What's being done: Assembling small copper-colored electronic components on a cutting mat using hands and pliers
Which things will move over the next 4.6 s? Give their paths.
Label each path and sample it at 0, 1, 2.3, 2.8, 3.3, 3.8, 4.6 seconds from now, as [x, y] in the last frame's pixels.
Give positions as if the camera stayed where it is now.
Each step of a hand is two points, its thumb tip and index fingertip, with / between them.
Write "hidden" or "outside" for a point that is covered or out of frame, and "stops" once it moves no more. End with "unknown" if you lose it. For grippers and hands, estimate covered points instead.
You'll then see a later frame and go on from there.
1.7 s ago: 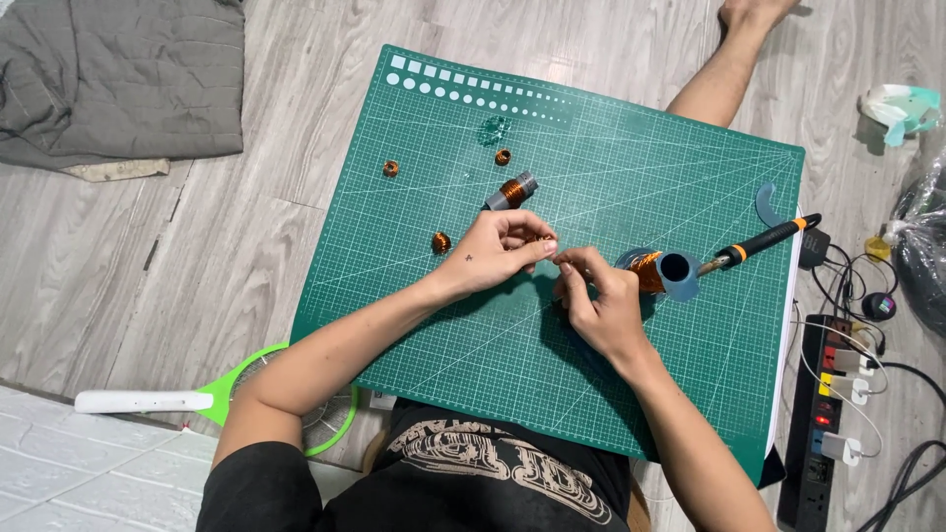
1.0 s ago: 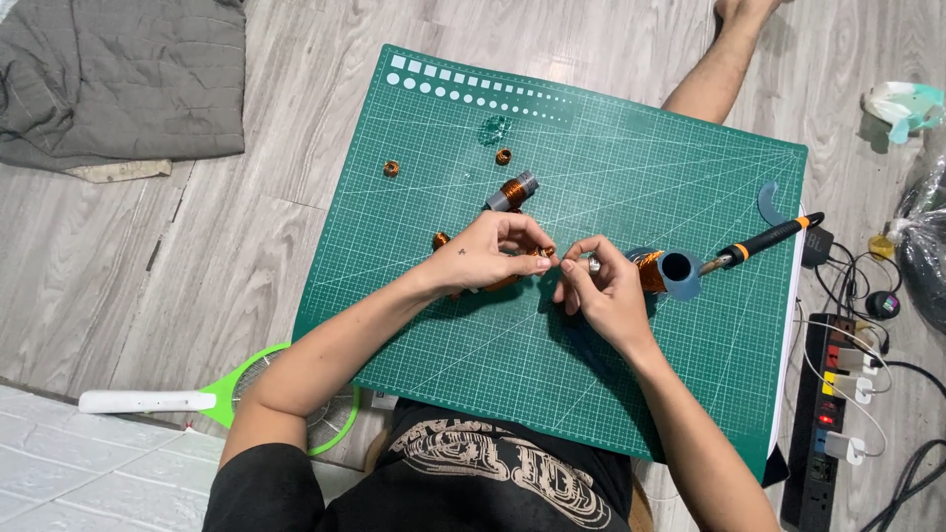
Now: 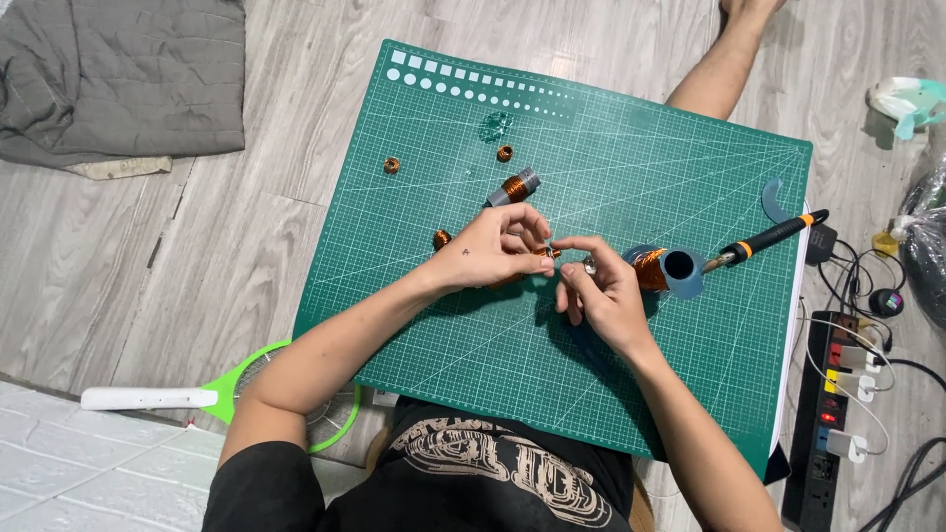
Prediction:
slim rod wound with copper wire coils: [535, 253] [537, 260] [556, 255] [539, 253] [552, 250] [534, 242] [547, 237]
left hand: [547, 268]/[549, 235] [558, 276]/[548, 258] [557, 250]/[558, 274] [561, 269]/[551, 258] [554, 238]/[553, 259] [566, 243]/[550, 262] [565, 257]/[556, 231]
right hand: [567, 266]/[554, 241] [570, 261]/[560, 252] [576, 261]/[567, 247] [573, 260]/[566, 247] [575, 259]/[568, 253] [574, 252]/[571, 246] [574, 239]/[568, 223]

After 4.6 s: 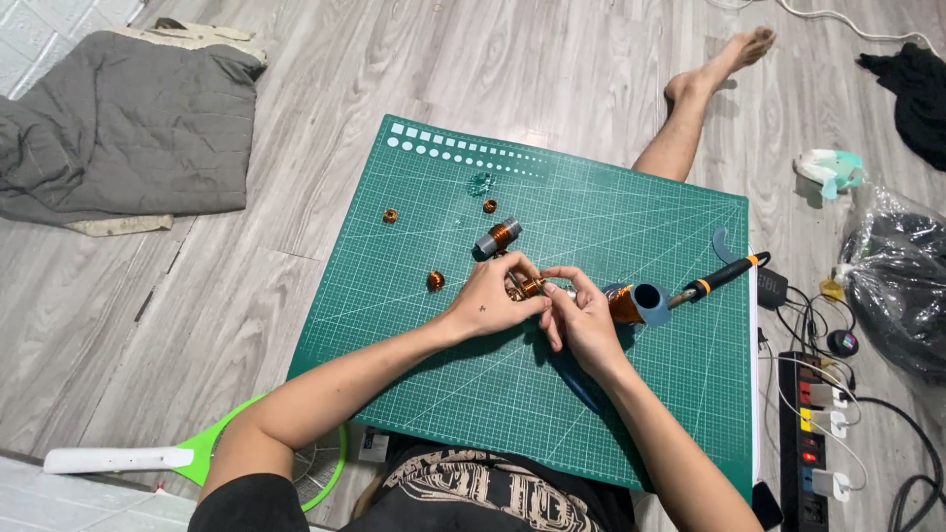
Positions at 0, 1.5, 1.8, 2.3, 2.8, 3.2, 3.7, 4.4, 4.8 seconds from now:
left hand: [544, 305]/[534, 283] [542, 278]/[537, 306] [551, 292]/[537, 299] [538, 277]/[534, 296] [536, 278]/[532, 299] [539, 279]/[531, 299] [536, 274]/[529, 292] [548, 316]/[537, 284] [537, 310]/[536, 277]
right hand: [550, 289]/[544, 275] [554, 289]/[542, 274] [554, 291]/[541, 276] [547, 292]/[547, 291] [550, 297]/[539, 290] [560, 303]/[539, 301] [545, 300]/[536, 289] [551, 299]/[548, 270] [548, 300]/[541, 285]

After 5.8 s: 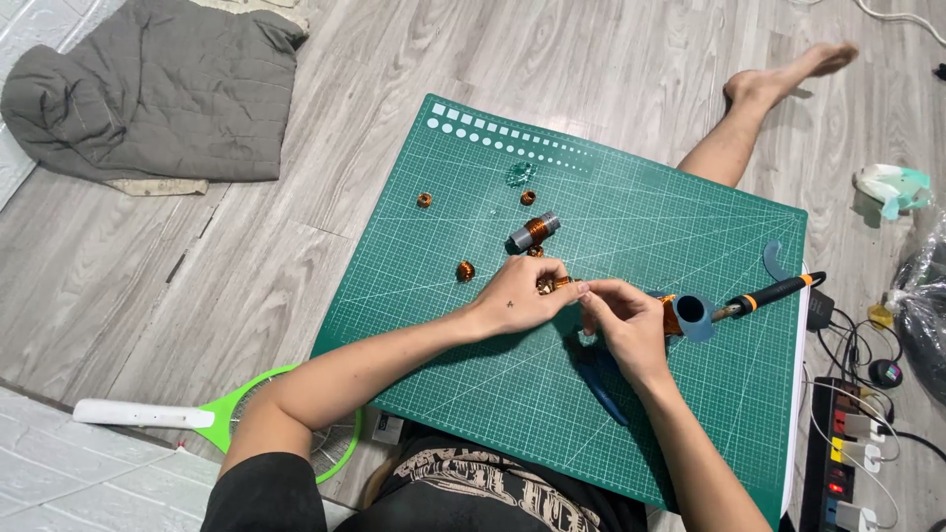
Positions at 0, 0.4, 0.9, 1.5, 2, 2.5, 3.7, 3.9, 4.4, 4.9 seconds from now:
left hand: [581, 288]/[562, 304] [576, 277]/[558, 297] [575, 279]/[557, 298] [571, 277]/[558, 287] [576, 286]/[572, 279] [578, 307]/[571, 296] [569, 312]/[568, 281] [562, 311]/[564, 274] [566, 297]/[567, 270] [582, 305]/[577, 277]
right hand: [583, 295]/[579, 283] [577, 294]/[572, 289] [588, 301]/[569, 292] [586, 310]/[562, 306] [589, 297]/[578, 286] [580, 300]/[577, 292] [574, 307]/[565, 284] [574, 306]/[563, 286] [581, 305]/[572, 283] [582, 303]/[577, 287]

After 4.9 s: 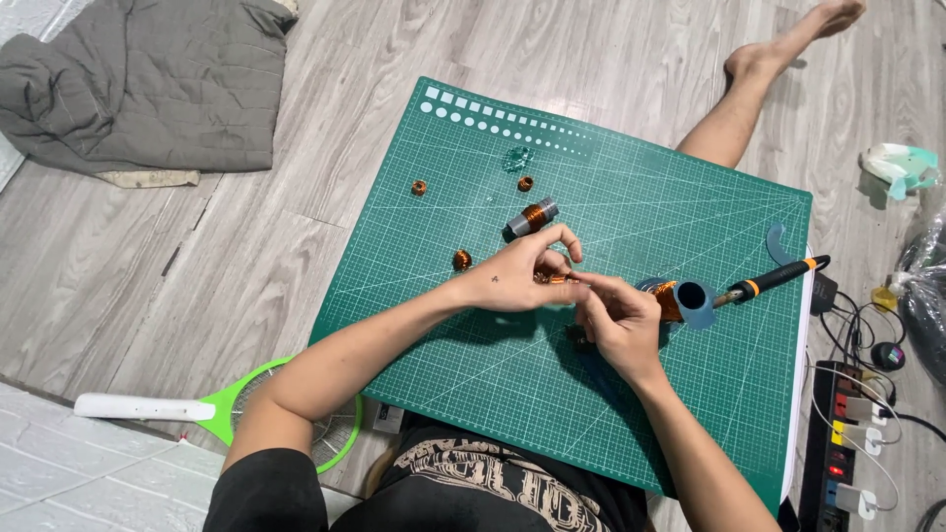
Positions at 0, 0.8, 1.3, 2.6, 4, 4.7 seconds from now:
slim rod wound with copper wire coils: [551, 276] [558, 279] [562, 275] [546, 263] [542, 262] [536, 258]
left hand: [581, 292]/[577, 263] [564, 299]/[568, 255] [568, 283]/[569, 255] [578, 269]/[584, 265] [571, 260]/[578, 260] [567, 253]/[574, 255]
right hand: [582, 290]/[576, 274] [583, 285]/[576, 270] [586, 284]/[581, 268] [582, 284]/[582, 277] [605, 281]/[601, 284] [591, 291]/[586, 294]

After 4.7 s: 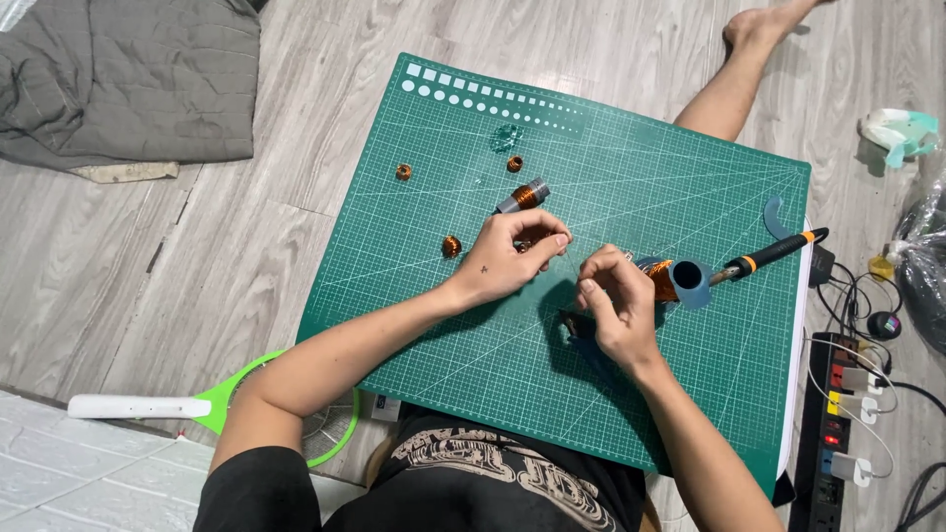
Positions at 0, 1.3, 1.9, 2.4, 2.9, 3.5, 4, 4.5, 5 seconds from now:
slim rod wound with copper wire coils: [528, 244] [519, 236] [510, 229] [512, 231] [516, 238] [553, 295] [523, 252] [517, 266] [521, 262]
left hand: [560, 238]/[567, 240] [552, 226]/[560, 227] [546, 215]/[555, 216] [546, 216]/[556, 215] [552, 224]/[560, 225] [580, 292]/[585, 288] [552, 216]/[563, 220] stops
right hand: [585, 276]/[580, 280] [581, 269]/[578, 265] [592, 268]/[589, 264] [600, 257]/[600, 246] [570, 274]/[572, 273] [577, 298]/[586, 294] [578, 269]/[581, 258] [599, 257]/[603, 249] [593, 264]/[596, 265]

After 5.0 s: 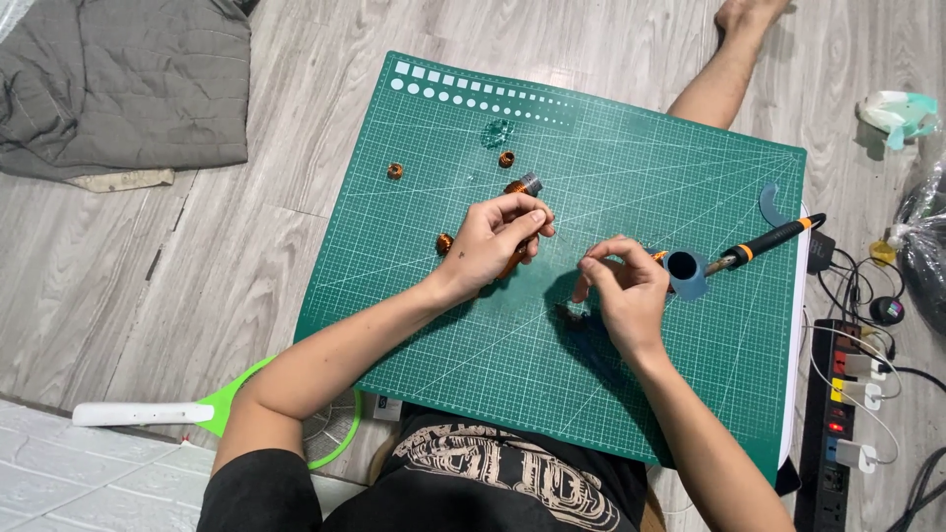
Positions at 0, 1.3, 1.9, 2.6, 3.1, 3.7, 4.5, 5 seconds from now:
slim rod wound with copper wire coils: [513, 259] [506, 253] [516, 247] [508, 222] [501, 220] [503, 221] [533, 261] [539, 266]
left hand: [538, 212]/[551, 216] [532, 205]/[544, 207] [536, 211]/[547, 213] [539, 212]/[549, 212] [525, 193]/[537, 194] [535, 208]/[547, 208] [556, 256]/[567, 255] [559, 266]/[562, 253]
right hand: [586, 258]/[589, 259] [586, 257]/[586, 256] [576, 266]/[575, 255] [571, 275]/[569, 275] [587, 257]/[584, 253] [594, 274]/[614, 245] [572, 263]/[578, 248] [573, 267]/[566, 241]

